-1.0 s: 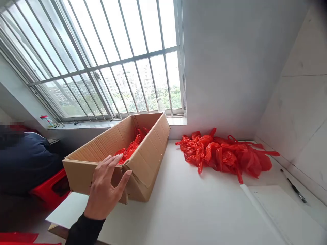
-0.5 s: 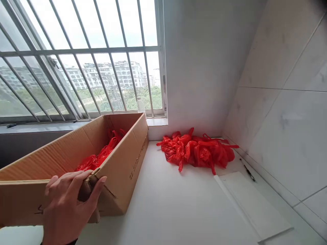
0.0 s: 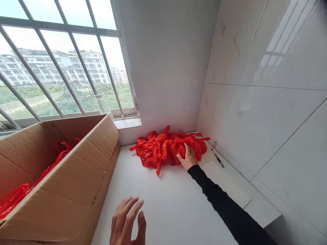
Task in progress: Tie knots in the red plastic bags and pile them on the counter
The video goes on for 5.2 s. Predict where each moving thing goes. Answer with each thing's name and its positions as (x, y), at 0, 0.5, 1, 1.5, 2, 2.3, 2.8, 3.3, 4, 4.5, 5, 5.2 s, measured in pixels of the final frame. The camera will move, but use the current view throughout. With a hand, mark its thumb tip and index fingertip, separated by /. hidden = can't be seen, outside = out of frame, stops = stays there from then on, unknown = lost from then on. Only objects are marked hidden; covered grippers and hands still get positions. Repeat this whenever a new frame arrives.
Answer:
knotted red plastic bag: (180, 151) (180, 156) (160, 169) (154, 184) (161, 180) (158, 178) (155, 190) (160, 185) (162, 183) stops
left hand: (139, 219)/(142, 207) (173, 170)/(174, 160) (155, 178)/(161, 180) (154, 184)/(157, 185) (160, 183)/(160, 178) (152, 184)/(155, 182) (157, 184)/(158, 181) (161, 185)/(160, 181) (163, 185)/(163, 178) (163, 185)/(163, 176) (165, 187)/(163, 178) (167, 189)/(164, 178)
right hand: (179, 155)/(183, 146) (185, 158)/(184, 155) (160, 200)/(158, 194) (167, 175)/(166, 177) (170, 174)/(169, 174) (175, 168)/(174, 166) (164, 176)/(162, 176) (164, 180)/(161, 176) (165, 178)/(163, 170) (164, 178)/(163, 173) (164, 179)/(164, 172) (165, 175)/(165, 176)

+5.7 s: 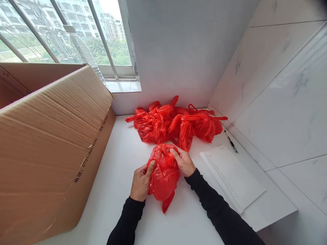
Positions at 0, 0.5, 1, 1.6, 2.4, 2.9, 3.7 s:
knotted red plastic bag: (163, 172) (155, 160) (158, 162) (153, 158) (154, 159) (151, 157) (159, 170)
left hand: (157, 163)/(157, 172) (155, 166)/(153, 158) (155, 164)/(155, 158) (156, 165)/(153, 158) (156, 164)/(154, 158) (160, 168)/(156, 158) (155, 167)/(155, 163)
right hand: (172, 149)/(165, 147) (169, 156)/(164, 148) (171, 151)/(166, 154) (165, 160)/(161, 149) (164, 162)/(162, 148) (161, 170)/(160, 151) (171, 151)/(164, 150)

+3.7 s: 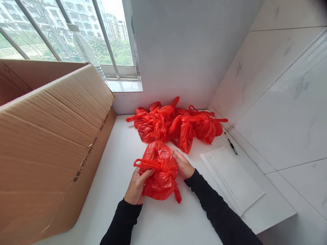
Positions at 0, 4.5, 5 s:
knotted red plastic bag: (159, 171) outside outside
right hand: (172, 152)/(164, 150) (149, 117)/(150, 115) (159, 131)/(158, 122)

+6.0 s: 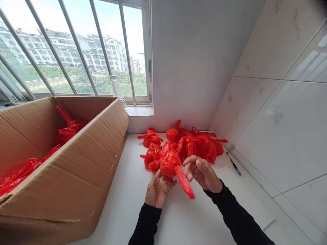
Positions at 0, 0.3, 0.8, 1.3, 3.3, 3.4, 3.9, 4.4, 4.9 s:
knotted red plastic bag: (170, 161) (174, 166) (180, 171) (184, 178) (192, 180) (187, 182) (176, 186) (177, 187) (174, 191)
left hand: (162, 170)/(164, 162) (169, 173)/(165, 162) (168, 173)/(171, 167) (169, 173)/(172, 166) (171, 157)/(173, 154) (174, 165)/(181, 166) (170, 184)/(168, 175) (174, 180)/(170, 173) (167, 173)/(165, 169)
right hand: (193, 160)/(183, 165) (180, 168)/(179, 163) (195, 163)/(193, 165) (192, 163)/(190, 159) (199, 163)/(190, 168) (193, 164)/(187, 166) (179, 182)/(177, 170) (186, 171)/(177, 164) (179, 175)/(174, 171)

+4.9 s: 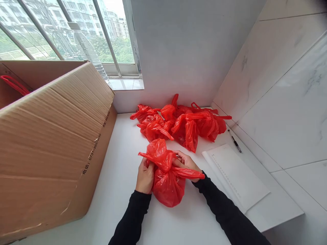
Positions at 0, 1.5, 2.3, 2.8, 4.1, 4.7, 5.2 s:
knotted red plastic bag: (167, 176) (172, 158) (171, 156) (173, 158) (166, 156) (172, 165) (166, 166)
left hand: (158, 157)/(157, 152) (168, 164)/(165, 151) (168, 163)/(164, 151) (167, 159)/(171, 162) (170, 163)/(165, 152) (156, 155)/(165, 151) (149, 156)/(154, 157)
right hand: (173, 159)/(167, 154) (181, 151)/(178, 145) (177, 159)/(174, 146) (179, 157)/(176, 150) (175, 166)/(171, 151) (180, 170)/(182, 170) (188, 150)/(179, 151)

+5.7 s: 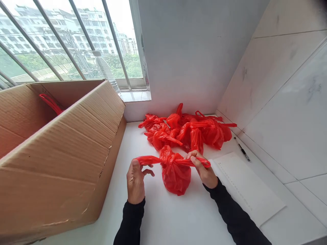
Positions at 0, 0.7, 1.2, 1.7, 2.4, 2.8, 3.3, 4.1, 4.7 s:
knotted red plastic bag: (176, 173) (171, 201) (118, 150) (63, 97) (54, 128) stops
knotted red plastic bag: (151, 122) (151, 122) (151, 122) (151, 122) (148, 124) (148, 113) (154, 135) (169, 183) (170, 178)
left hand: (139, 160)/(148, 162) (128, 174)/(137, 187) (133, 191)/(141, 184) (128, 179)/(137, 178) (126, 175)/(133, 172) (127, 174)/(134, 171) unknown
right hand: (192, 156)/(188, 161) (178, 199)/(172, 184) unknown

